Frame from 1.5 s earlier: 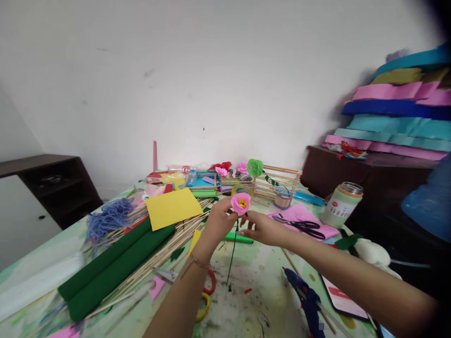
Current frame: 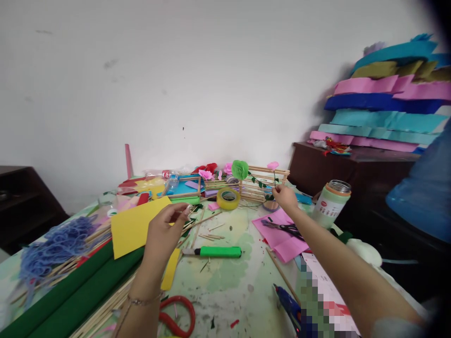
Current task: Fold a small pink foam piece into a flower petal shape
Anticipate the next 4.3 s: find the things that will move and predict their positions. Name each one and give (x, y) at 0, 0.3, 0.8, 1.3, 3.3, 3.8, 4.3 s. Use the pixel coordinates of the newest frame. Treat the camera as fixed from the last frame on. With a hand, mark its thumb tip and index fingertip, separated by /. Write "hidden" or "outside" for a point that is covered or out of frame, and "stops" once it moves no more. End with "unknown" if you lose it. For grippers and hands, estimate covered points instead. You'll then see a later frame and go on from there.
pink paper flower with green stem: (273, 167) (275, 176) (278, 188) (282, 199) (228, 210) (227, 218) (227, 218)
small pink foam piece: hidden hidden hidden hidden (211, 209) (237, 272) outside
left hand: (190, 208)/(188, 209) (189, 208)/(186, 209) (192, 209)/(190, 210) (208, 215)/(209, 214) (209, 206)/(206, 200) (212, 274)/(213, 280) outside
right hand: (271, 190)/(274, 188) (268, 195)/(271, 193) (268, 193)/(270, 191) (250, 187)/(250, 187) (245, 220)/(246, 216) (282, 225)/(282, 229) unknown

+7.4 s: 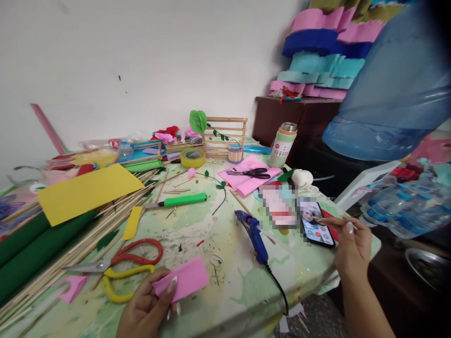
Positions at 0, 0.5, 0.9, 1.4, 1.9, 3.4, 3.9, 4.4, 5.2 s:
small pink foam piece: (183, 280) (188, 279) (197, 264) (191, 271) (145, 276) (204, 309) (211, 286) (219, 305) (211, 298)
left hand: (177, 278)/(168, 271) (178, 274)/(176, 269) (187, 265)/(191, 260) (186, 270)/(186, 281) (154, 275)/(149, 282) (198, 297)/(194, 279) (180, 297)/(176, 275) outside/(225, 311) (210, 337)/(217, 305)

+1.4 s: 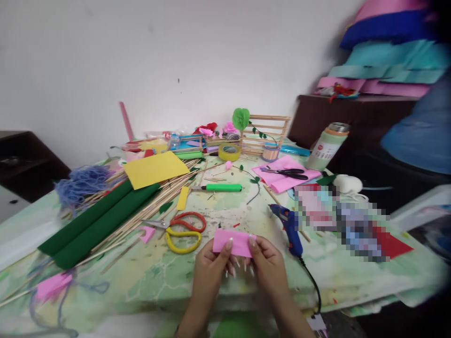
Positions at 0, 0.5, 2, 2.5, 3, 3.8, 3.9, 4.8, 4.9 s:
small pink foam piece: (235, 243) (202, 236) (246, 275) (247, 262) (254, 279) (248, 271) stops
left hand: (234, 240)/(229, 251) (210, 236)/(203, 242) (243, 263)/(235, 251) (225, 261)/(221, 245) (255, 311)/(258, 287) (246, 301)/(252, 279) (245, 300)/(251, 282) (238, 300)/(248, 287) (240, 302)/(248, 287)
right hand: (248, 237)/(241, 243) (275, 276)/(278, 288) (255, 284)/(250, 275) (257, 269)/(257, 247) (268, 308)/(259, 289) (255, 273)/(247, 278) (250, 266)/(243, 270) (243, 256)/(241, 252) (247, 255)/(241, 250)

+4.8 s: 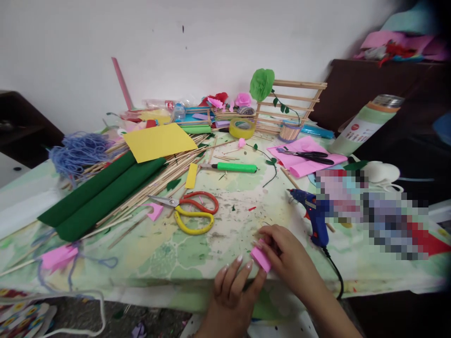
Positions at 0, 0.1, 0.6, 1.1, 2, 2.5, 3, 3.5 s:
left hand: (251, 282)/(265, 272) (254, 284)/(264, 272) (257, 285)/(266, 269) (255, 283)/(262, 267) (258, 287)/(264, 270) (264, 286)/(267, 264) stops
right hand: (260, 241)/(257, 237) (264, 241)/(258, 236) (280, 253)/(278, 258) (272, 239)/(272, 243) (269, 240)/(272, 249) (270, 239)/(273, 249) (268, 238)/(273, 248) (269, 236)/(273, 239)

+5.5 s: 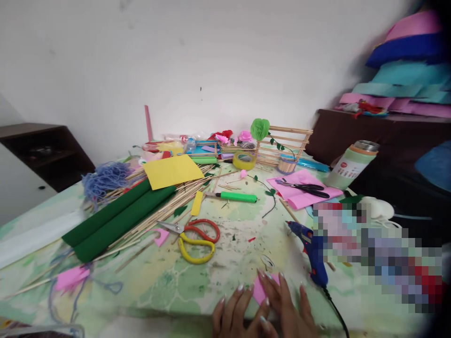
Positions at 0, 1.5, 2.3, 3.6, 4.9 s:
small pink foam piece: (264, 287) (238, 248) (255, 259) (192, 242) (225, 275)
left hand: (260, 307)/(265, 300) (235, 245)/(238, 243) (249, 255)/(247, 260) (197, 245)/(194, 247) (228, 274)/(228, 283)
right hand: (261, 309)/(272, 276) (287, 283)/(271, 287) (259, 246)/(257, 263) (222, 245)/(216, 248) (223, 263)/(225, 273)

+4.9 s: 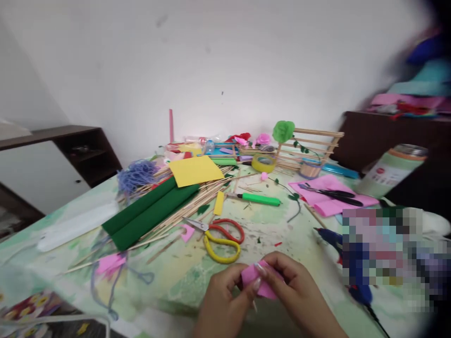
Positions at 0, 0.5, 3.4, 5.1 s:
small pink foam piece: (259, 280) (275, 277) (288, 310) (289, 306)
left hand: (265, 279)/(262, 289) (280, 269)/(275, 282) (275, 327)/(280, 310) outside/(291, 324)
right hand: (257, 267)/(257, 278) (280, 260)/(276, 269) outside/(287, 333) outside/(303, 305)

